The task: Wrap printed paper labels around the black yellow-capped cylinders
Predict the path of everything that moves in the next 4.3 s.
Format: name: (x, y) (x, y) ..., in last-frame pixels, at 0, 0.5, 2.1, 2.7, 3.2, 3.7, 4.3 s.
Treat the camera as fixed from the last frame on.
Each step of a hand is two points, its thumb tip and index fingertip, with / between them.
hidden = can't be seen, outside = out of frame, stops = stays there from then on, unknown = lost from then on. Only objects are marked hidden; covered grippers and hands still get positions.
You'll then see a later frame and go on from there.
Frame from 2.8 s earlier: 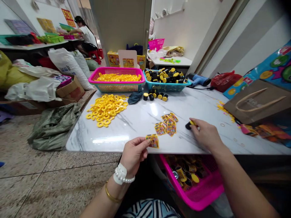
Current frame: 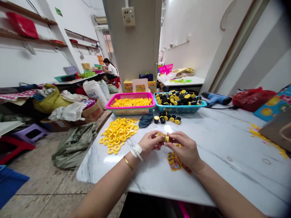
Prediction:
black yellow-capped cylinder: (178, 121) (178, 121) (178, 121) (181, 120) (207, 140) (202, 140) (202, 140)
printed yellow label: hidden hidden hidden hidden (171, 153) (172, 143) (175, 142)
left hand: (165, 134)/(165, 136) (163, 131)/(163, 141) (169, 138)/(166, 143) (174, 159)/(172, 155) (173, 148)/(170, 145) (166, 136)/(163, 136) (165, 135)/(167, 143)
right hand: (166, 142)/(166, 136) (167, 144)/(164, 134) (206, 180)/(205, 182) (178, 119)/(180, 121) (211, 132)/(207, 135) (172, 139)/(177, 148) (178, 138)/(176, 146)

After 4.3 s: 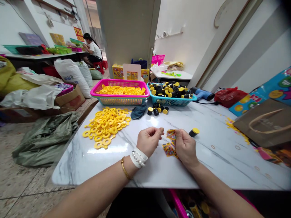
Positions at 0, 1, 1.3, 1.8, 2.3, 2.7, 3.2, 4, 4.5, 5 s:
black yellow-capped cylinder: (194, 132) (194, 132) (196, 132) (172, 127) (171, 132) (170, 131) (168, 131) (161, 132) (162, 132) (163, 130)
printed yellow label: (171, 134) (166, 134) (160, 129) (161, 127) (161, 129) (160, 129) (157, 129) (156, 131) (158, 130) (162, 130)
left hand: (164, 128)/(165, 135) (167, 132)/(161, 135) (161, 126)/(157, 129) (159, 127)/(160, 127) (159, 126)/(160, 127) (160, 126)/(158, 128) (164, 130)/(161, 127) (165, 133)/(161, 130) (166, 134)/(162, 131) (162, 127)/(160, 131)
right hand: (175, 130)/(173, 138) (174, 132)/(173, 131) (197, 130)/(194, 126) (175, 128)/(173, 124) (173, 132)/(172, 128) (170, 133)/(173, 129) (167, 135)/(168, 127) (166, 134)/(163, 129) (164, 136)/(164, 132) (166, 136)/(164, 125)

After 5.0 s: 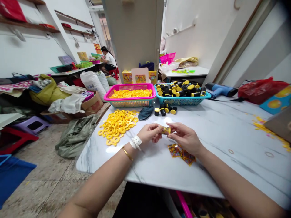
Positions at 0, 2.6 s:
left hand: (165, 126)/(164, 131) (179, 151)/(176, 150)

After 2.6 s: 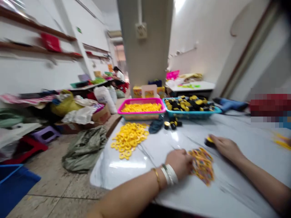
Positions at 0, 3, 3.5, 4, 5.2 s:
black yellow-capped cylinder: hidden hidden hidden (211, 140) (187, 139)

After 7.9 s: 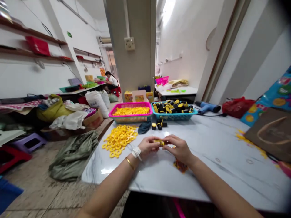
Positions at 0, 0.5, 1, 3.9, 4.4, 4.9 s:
small white handheld fan: hidden hidden hidden (170, 101) (175, 85) (182, 76)
right hand: (163, 146)/(161, 141) (163, 144)/(162, 140) (161, 138)/(161, 141) (171, 96)/(172, 97) (174, 86)/(176, 85) (183, 74)/(181, 77)

